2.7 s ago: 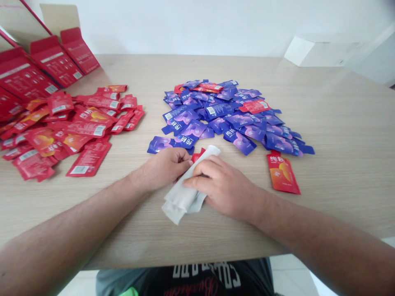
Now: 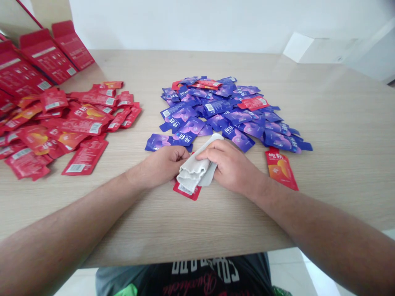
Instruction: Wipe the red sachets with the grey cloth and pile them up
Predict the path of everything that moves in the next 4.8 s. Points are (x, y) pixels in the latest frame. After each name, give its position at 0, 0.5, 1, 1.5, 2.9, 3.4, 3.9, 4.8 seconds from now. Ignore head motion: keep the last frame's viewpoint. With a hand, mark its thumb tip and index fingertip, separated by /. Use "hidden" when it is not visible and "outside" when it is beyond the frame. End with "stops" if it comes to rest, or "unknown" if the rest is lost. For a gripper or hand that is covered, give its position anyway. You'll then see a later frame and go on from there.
grey folded cloth: (197, 168) (187, 182) (194, 192) (197, 173) (189, 190) (187, 183) (185, 185) (188, 190)
red sachet: (186, 187) (197, 154) (186, 172) (185, 184) (185, 171) (195, 154) (196, 155) (187, 166)
right hand: (209, 163)/(197, 159) (199, 179)/(185, 176) (202, 190)/(191, 188) (209, 167)/(197, 163) (200, 186)/(190, 183) (199, 179)/(188, 175) (195, 183)/(184, 179) (199, 185)/(190, 181)

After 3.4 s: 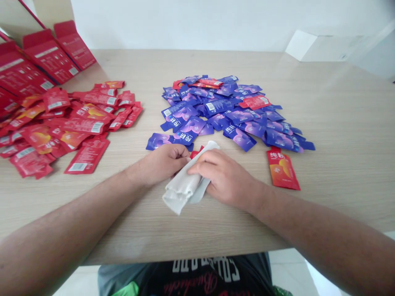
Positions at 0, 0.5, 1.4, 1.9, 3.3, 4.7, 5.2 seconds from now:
grey folded cloth: (187, 183) (185, 184) (189, 190) (197, 169) (198, 171) hidden hidden
red sachet: (196, 154) (196, 154) (187, 166) (182, 165) hidden hidden hidden
red sachet: (283, 170) (283, 170) (283, 170) (283, 170) (283, 170) (300, 186) (325, 172)
left hand: (193, 162)/(188, 167) (192, 161)/(187, 166) (193, 160)/(188, 164) (182, 153)/(176, 159) unknown
right hand: (200, 178)/(188, 174) (195, 182)/(184, 178) (199, 185)/(190, 180) (211, 164)/(197, 158) (211, 168)/(196, 161) unknown

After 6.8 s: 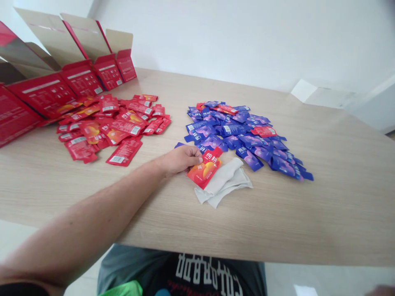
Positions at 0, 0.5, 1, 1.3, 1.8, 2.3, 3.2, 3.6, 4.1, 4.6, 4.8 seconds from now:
grey folded cloth: (225, 182) (225, 182) (225, 182) (218, 185) (248, 170) (236, 184) (210, 201) (212, 190) (205, 204) (209, 191) (209, 201)
red sachet: (206, 168) (206, 170) (205, 168) (204, 167) (210, 175) (210, 179) (201, 186) (201, 182) (203, 183) (210, 168) (202, 183)
left hand: (206, 162)/(200, 163) (205, 164)/(200, 165) (206, 163)/(200, 163) (205, 161)/(200, 162) (207, 168)/(205, 169) (208, 171)/(206, 175) (208, 177)/(209, 181) (210, 176)/(210, 180) (211, 175)/(210, 180) (210, 174)/(209, 177) (211, 177)/(210, 181)

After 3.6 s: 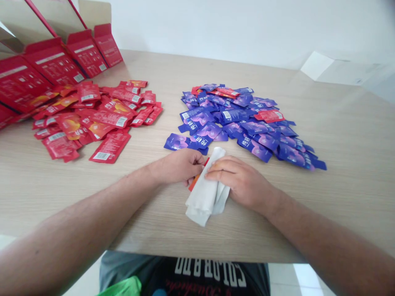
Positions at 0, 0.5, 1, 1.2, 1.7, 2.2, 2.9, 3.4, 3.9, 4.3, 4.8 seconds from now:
grey folded cloth: (207, 190) (200, 206) (204, 190) (204, 203) (212, 194) (208, 199) (202, 207) (201, 198) (204, 202) (215, 183) (213, 194)
red sachet: (196, 179) (197, 180) (206, 162) (196, 181) (195, 187) (199, 178) (204, 171) (209, 162) (198, 180) (197, 188) (204, 173)
right hand: (215, 186)/(205, 183) (208, 196)/(197, 193) (210, 189)/(200, 185) (213, 190)/(202, 189) (219, 183)/(209, 182) (218, 190)/(209, 187) (211, 197)/(203, 192) (211, 193)/(201, 188) (214, 193)/(204, 190) (222, 181)/(214, 177) (224, 182)/(215, 179)

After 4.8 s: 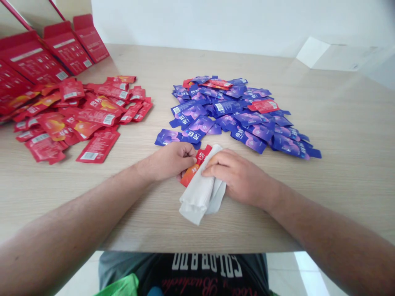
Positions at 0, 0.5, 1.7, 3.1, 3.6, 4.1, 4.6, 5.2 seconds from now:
grey folded cloth: (202, 188) (201, 200) (193, 198) (195, 185) (201, 185) (201, 205) (223, 156) (231, 145)
red sachet: (194, 167) (195, 164) (192, 166) (190, 167) (190, 173) (197, 166) (189, 155) (212, 169)
left hand: (197, 163)/(195, 165) (196, 157)/(192, 160) (199, 162)/(197, 164) (199, 162)/(197, 164) (201, 166)/(199, 167) (199, 157)/(194, 160) (185, 150)/(184, 151) (202, 172)/(203, 173)
right hand: (214, 175)/(205, 173) (207, 189)/(201, 188) (204, 186)/(192, 181) (203, 186)/(192, 181) (212, 171)/(202, 168) (209, 188)/(203, 189) (237, 147)/(229, 139) (243, 138)/(236, 132)

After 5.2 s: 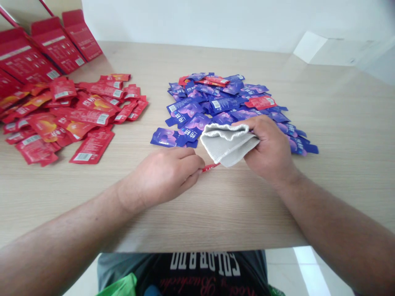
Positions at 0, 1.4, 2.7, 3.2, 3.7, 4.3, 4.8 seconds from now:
grey folded cloth: (227, 143) (221, 157) (202, 184) (203, 182) (201, 184) (197, 187) (195, 192)
red sachet: (209, 168) (192, 180) (191, 171) stops
left hand: (198, 171)/(200, 172) (193, 167)/(192, 170) (197, 168)/(195, 174) (198, 167)/(195, 173) stops
right hand: (239, 136)/(232, 130) (234, 146)/(226, 136) (209, 177)/(199, 175) (210, 177)/(200, 175) (210, 178)/(200, 175) (205, 182)/(195, 178) (203, 188)/(192, 185)

